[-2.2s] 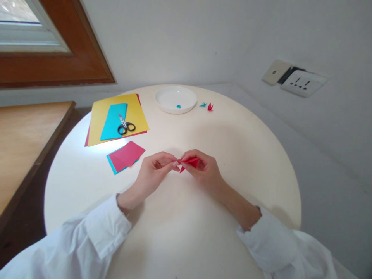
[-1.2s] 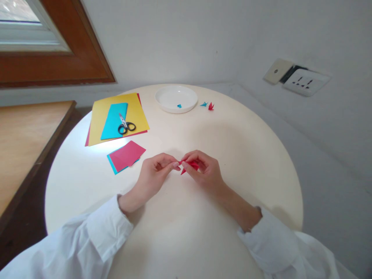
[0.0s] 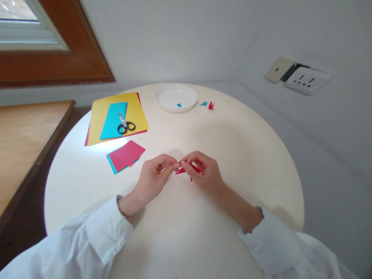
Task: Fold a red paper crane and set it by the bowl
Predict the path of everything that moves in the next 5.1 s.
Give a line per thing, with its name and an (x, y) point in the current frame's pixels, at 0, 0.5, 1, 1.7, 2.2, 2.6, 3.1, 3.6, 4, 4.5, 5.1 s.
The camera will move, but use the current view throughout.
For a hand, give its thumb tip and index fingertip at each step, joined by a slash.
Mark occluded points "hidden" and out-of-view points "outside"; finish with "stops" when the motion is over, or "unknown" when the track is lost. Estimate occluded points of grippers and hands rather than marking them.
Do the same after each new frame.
left hand: (180, 164)/(178, 168) (181, 161)/(176, 162) (180, 159)/(176, 162) (182, 165)/(178, 169) (178, 161)/(172, 160) (182, 166)/(179, 164) (179, 166)/(178, 168) (183, 166)/(179, 165) (184, 165)/(180, 168) stops

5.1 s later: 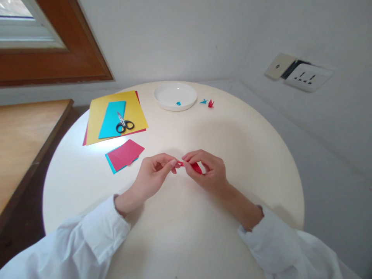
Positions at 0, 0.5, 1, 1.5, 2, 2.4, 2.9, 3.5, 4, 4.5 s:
partly folded red paper crane: (194, 167) (193, 167) (193, 167) (192, 167) (190, 162) (189, 161) (188, 162) (183, 159) stops
right hand: (186, 163)/(189, 170) (184, 164)/(190, 172) (184, 164)/(188, 172) (182, 165)/(187, 171) (183, 161)/(183, 165) (182, 160)/(183, 165) (182, 159)/(182, 165) (180, 161)/(179, 161) stops

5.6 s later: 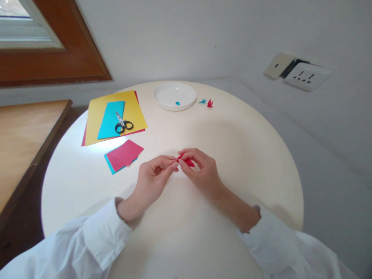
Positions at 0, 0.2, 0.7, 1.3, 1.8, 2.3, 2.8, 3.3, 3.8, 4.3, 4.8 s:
partly folded red paper crane: (185, 160) (185, 160) (186, 160) (185, 161) (178, 157) (178, 163) (175, 163) (169, 163) (166, 163) stops
left hand: (178, 164)/(178, 169) (178, 163)/(179, 170) (178, 161)/(180, 167) (179, 163)/(178, 166) (174, 157)/(171, 160) (178, 161)/(174, 153) (177, 158)/(176, 160) (178, 162)/(174, 163) (176, 160)/(172, 163) (176, 160)/(168, 164) (177, 161)/(168, 167)

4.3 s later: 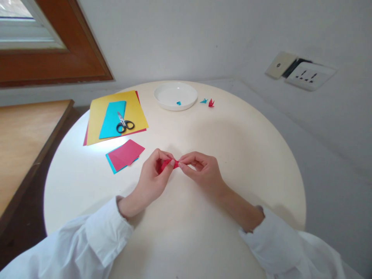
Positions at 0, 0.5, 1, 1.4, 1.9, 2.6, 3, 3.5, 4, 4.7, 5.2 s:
partly folded red paper crane: (167, 164) (168, 164) (168, 164) (169, 164) (168, 164) (168, 164) (168, 163) (168, 163) (168, 163) (169, 164) (177, 159)
right hand: (179, 165)/(181, 167) (179, 166)/(183, 169) (181, 167)/(184, 170) (180, 167)/(184, 170) (180, 167)/(184, 170) (180, 168)/(184, 169) (179, 167)/(184, 164) (181, 165)/(184, 164) (180, 165)/(184, 162) (180, 165)/(179, 161) (185, 161)/(184, 159)

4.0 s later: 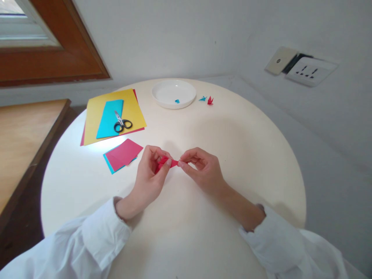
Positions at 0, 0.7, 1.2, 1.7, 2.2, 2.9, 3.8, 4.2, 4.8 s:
partly folded red paper crane: (166, 162) (167, 163) (175, 158) (179, 156) (179, 157) (179, 156) (181, 154) (182, 155) (177, 158)
left hand: (171, 159)/(164, 158) (175, 162)/(169, 159) (175, 161)/(167, 162) (176, 160)/(172, 163) (180, 162)/(175, 161) (179, 161)/(174, 158) (180, 161)/(172, 155) (174, 165)/(170, 155) (174, 163)/(172, 160)
right hand: (179, 164)/(182, 161) (178, 165)/(178, 160) (184, 160)/(183, 158) (183, 158)/(180, 158) (183, 160)/(178, 159) (180, 161)/(176, 165) (182, 160)/(174, 164) (186, 155)/(184, 152) (182, 161)/(179, 161)

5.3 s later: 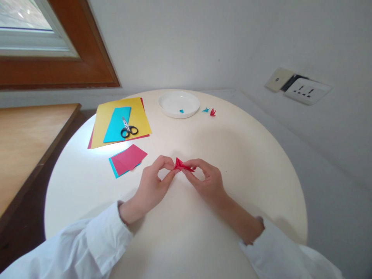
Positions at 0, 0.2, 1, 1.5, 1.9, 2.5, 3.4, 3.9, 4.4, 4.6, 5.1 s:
partly folded red paper crane: (182, 166) (182, 166) (181, 166) (182, 169) (184, 169) (184, 170) (186, 168) (188, 168) (190, 172) stops
left hand: (177, 169)/(174, 168) (178, 169)/(174, 167) (178, 172)/(182, 171) (179, 166)/(179, 171) (179, 167)/(177, 175) (176, 165)/(179, 175) (175, 166)/(175, 168) (178, 168)/(178, 166) (179, 170)/(179, 171) (180, 170)/(179, 171) (184, 172)/(182, 174)
right hand: (185, 169)/(182, 167) (185, 170)/(182, 165) (184, 164)/(184, 163) (182, 169)/(185, 161) (181, 170)/(185, 168) (182, 169)/(185, 168) (183, 168)/(187, 167) (181, 170)/(186, 168) (182, 172)/(185, 171) (184, 170)/(184, 170) (185, 171)/(190, 174)

